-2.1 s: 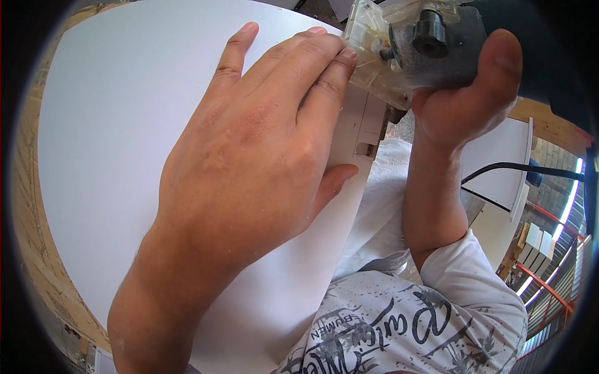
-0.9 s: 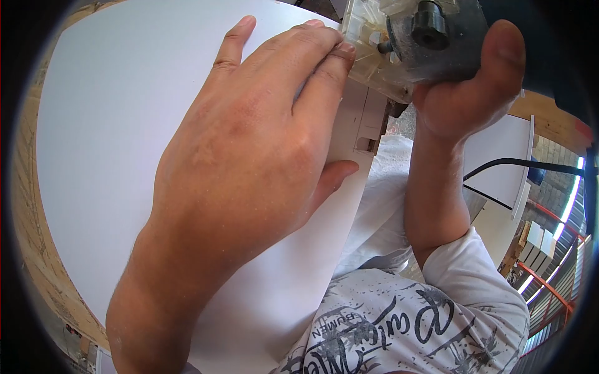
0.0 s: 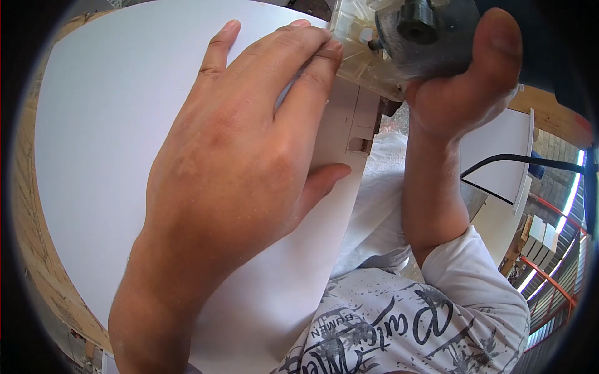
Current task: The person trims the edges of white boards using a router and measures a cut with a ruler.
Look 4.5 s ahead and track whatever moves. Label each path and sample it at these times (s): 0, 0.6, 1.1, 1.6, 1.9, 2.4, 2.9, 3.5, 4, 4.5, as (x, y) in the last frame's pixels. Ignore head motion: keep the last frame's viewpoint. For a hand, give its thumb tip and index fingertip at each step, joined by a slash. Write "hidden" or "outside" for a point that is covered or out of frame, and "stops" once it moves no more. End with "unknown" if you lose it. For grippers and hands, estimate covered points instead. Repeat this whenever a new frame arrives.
teal trim router with clear base: (479, 36) (522, 127) (477, 161) (464, 149) (461, 145) (457, 148) (450, 159) (452, 146) (453, 136) (451, 134)
left hand: (282, 129)/(321, 45) (312, 176)/(344, 37) (298, 174)/(329, 44) (299, 165)/(331, 67) (282, 142)/(315, 64) (291, 131)/(315, 58) (321, 180)/(304, 61) (324, 172)/(296, 60) (324, 168)/(291, 61) (320, 165)/(286, 62)
right hand: (477, 46)/(471, 16) (533, 172)/(520, 83) (445, 190)/(479, 87) (437, 190)/(467, 73) (449, 185)/(466, 85) (417, 206)/(473, 72) (452, 243)/(488, 86) (412, 187)/(467, 65) (407, 164)/(460, 62) (458, 181)/(463, 51)

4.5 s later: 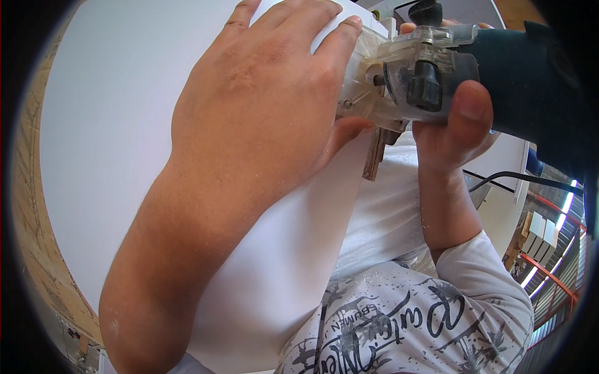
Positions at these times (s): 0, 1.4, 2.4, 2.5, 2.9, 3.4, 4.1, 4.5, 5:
teal trim router with clear base: (478, 78) (490, 79) (488, 68) (488, 68) (484, 65) (489, 61) (509, 60) stops
left hand: (368, 111)/(346, 17) (367, 100)/(347, 13) (381, 96)/(363, 18) (382, 95)/(363, 18) (379, 92)/(360, 12) (390, 81)/(368, 4) (405, 76)/(385, 2) (397, 69)/(382, 1) (394, 71)/(384, 11)
right hand: (491, 109)/(475, 27) (475, 109)/(468, 19) (484, 101)/(474, 23) (473, 110)/(479, 20) (468, 127)/(477, 9) (460, 133)/(484, 15) (482, 111)/(508, 19) (503, 113)/(508, 11) (501, 112)/(506, 9)

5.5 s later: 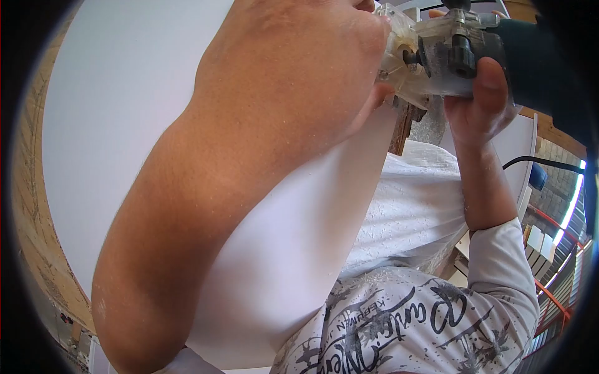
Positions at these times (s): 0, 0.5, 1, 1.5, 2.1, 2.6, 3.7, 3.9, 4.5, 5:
teal trim router with clear base: (501, 58) (494, 60) (492, 58) (493, 54) (503, 51) (498, 43) (496, 35) (499, 36) (481, 68) (487, 76)
left hand: (376, 76)/(369, 24) (378, 78)/(368, 32) (381, 77)/(373, 31) (382, 70)/(376, 24) (385, 57)/(380, 18) (385, 51)/(375, 29) (383, 47)/(372, 31) (391, 48)/(381, 25) (364, 80)/(373, 18) (370, 106)/(383, 31)
right hand: (486, 79)/(479, 22) (501, 94)/(485, 17) (483, 70)/(481, 21) (480, 63)/(482, 33) (485, 54)/(488, 37) (481, 43)/(483, 30) (488, 45)/(478, 5) (489, 46)/(479, 6) (455, 84)/(471, 46) (460, 88)/(484, 51)

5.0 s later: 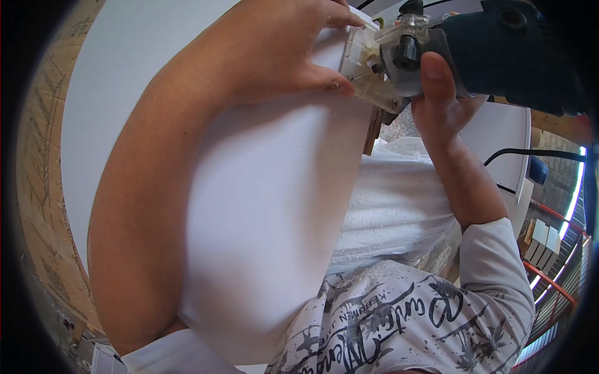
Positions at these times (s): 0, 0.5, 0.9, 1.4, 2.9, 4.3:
teal trim router with clear base: (452, 53) (454, 51) (454, 49) (456, 45) (463, 39) (465, 39)
left hand: (346, 89)/(355, 26) (345, 83)/(353, 22) (352, 83)/(355, 24) (345, 71)/(351, 20) (352, 60)/(354, 19) (357, 63)/(351, 26)
right hand: (428, 68)/(452, 34) (430, 60)/(446, 32) (432, 54)/(446, 34) (437, 63)/(442, 26) (438, 47)/(458, 19) (434, 55)/(451, 20)

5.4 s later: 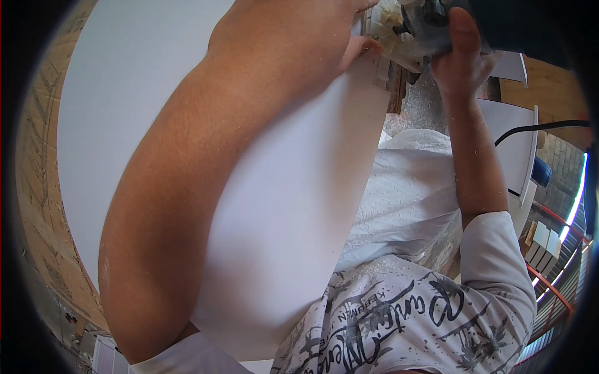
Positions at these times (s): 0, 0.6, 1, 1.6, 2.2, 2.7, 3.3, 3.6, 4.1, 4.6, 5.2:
teal trim router with clear base: (471, 17) (480, 14) (471, 19) (463, 26) (460, 21) (460, 15) (459, 11) (457, 7) stops
left hand: (360, 33)/outside (374, 23)/outside (381, 44)/outside (356, 51)/outside (355, 45)/outside (356, 37)/outside (360, 34)/outside (355, 30)/outside (352, 20)/outside (358, 17)/outside (367, 34)/outside
right hand: (467, 26)/outside (474, 17)/outside (464, 25)/outside (442, 34)/(446, 9) (445, 26)/outside (445, 19)/outside (445, 13)/outside (441, 6)/outside (441, 1)/outside outside (439, 11)/outside

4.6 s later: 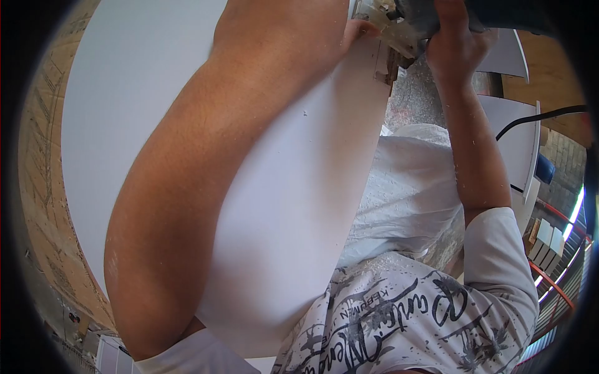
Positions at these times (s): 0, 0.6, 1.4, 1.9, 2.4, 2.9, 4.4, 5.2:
teal trim router with clear base: (463, 5) (462, 9) (470, 55) (472, 57) (471, 55) (470, 50) (468, 26) (470, 11)
left hand: (361, 17)/outside (371, 35)/outside (349, 76)/outside (348, 73)/outside (354, 86)/(380, 10) (358, 91)/outside (350, 49)/outside (365, 41)/outside
right hand: outside (446, 12)/outside (450, 71)/(466, 19) (445, 65)/(468, 31) (448, 65)/(466, 28) (443, 61)/(468, 31) (452, 44)/(457, 12) (454, 14)/outside

